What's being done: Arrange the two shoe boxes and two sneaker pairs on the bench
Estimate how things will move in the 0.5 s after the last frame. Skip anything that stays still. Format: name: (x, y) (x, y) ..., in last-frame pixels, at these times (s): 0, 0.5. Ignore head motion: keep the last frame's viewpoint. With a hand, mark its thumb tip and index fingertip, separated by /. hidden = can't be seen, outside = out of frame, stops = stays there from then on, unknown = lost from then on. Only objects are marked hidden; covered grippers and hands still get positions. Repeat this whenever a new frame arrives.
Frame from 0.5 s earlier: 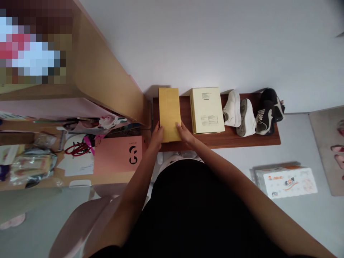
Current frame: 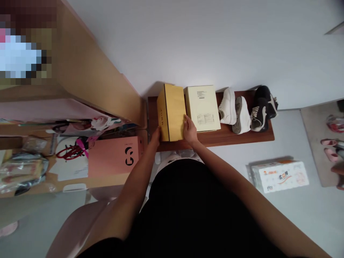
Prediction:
yellow shoe box: (172, 113) (165, 113)
right hand: (185, 121)/(185, 115) (174, 121)/(178, 119)

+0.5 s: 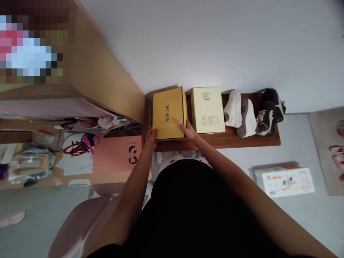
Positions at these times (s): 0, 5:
left hand: (158, 128)/(156, 125) (198, 128)/(193, 121)
right hand: (179, 122)/(182, 120) (223, 116)/(214, 119)

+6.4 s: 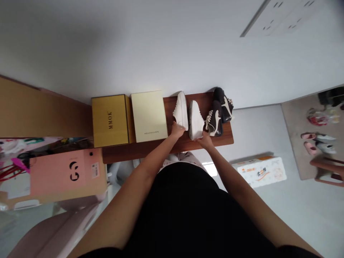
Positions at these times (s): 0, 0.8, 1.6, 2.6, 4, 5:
yellow shoe box: (111, 120) (111, 120) (111, 120) (111, 120) (111, 120) (88, 125)
white sneaker: (195, 117) (196, 111) (194, 108) (194, 111) stops
black sneaker with cream laces: (214, 120) (214, 120) (214, 120) (214, 107) (208, 108) (208, 108)
left hand: (185, 130)/(177, 122) (187, 127)/(185, 123) (188, 123)/(186, 121) (221, 125)/(220, 122) (162, 152)/(161, 159) (98, 148)/(93, 146)

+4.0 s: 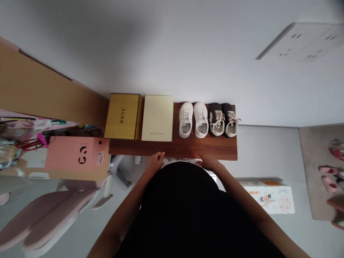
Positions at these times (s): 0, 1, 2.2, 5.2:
yellow shoe box: (123, 116) (104, 116) (127, 119) (126, 115)
left hand: (163, 154)/(161, 161) (107, 138)/(104, 136) (132, 146)/(139, 143) (221, 136)/(222, 133)
right hand: (197, 162)/(197, 157) (160, 139)/(169, 139) (153, 148)/(150, 143) (225, 132)/(225, 131)

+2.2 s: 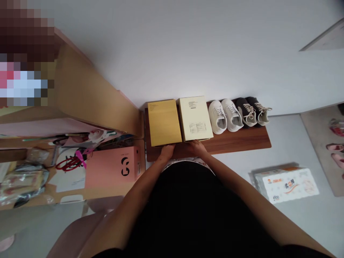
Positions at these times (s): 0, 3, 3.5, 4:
left hand: (172, 148)/(176, 145) (255, 125)/(253, 123) (250, 117)/(247, 118) unknown
right hand: (193, 148)/(187, 144) (255, 121)/(254, 121) unknown

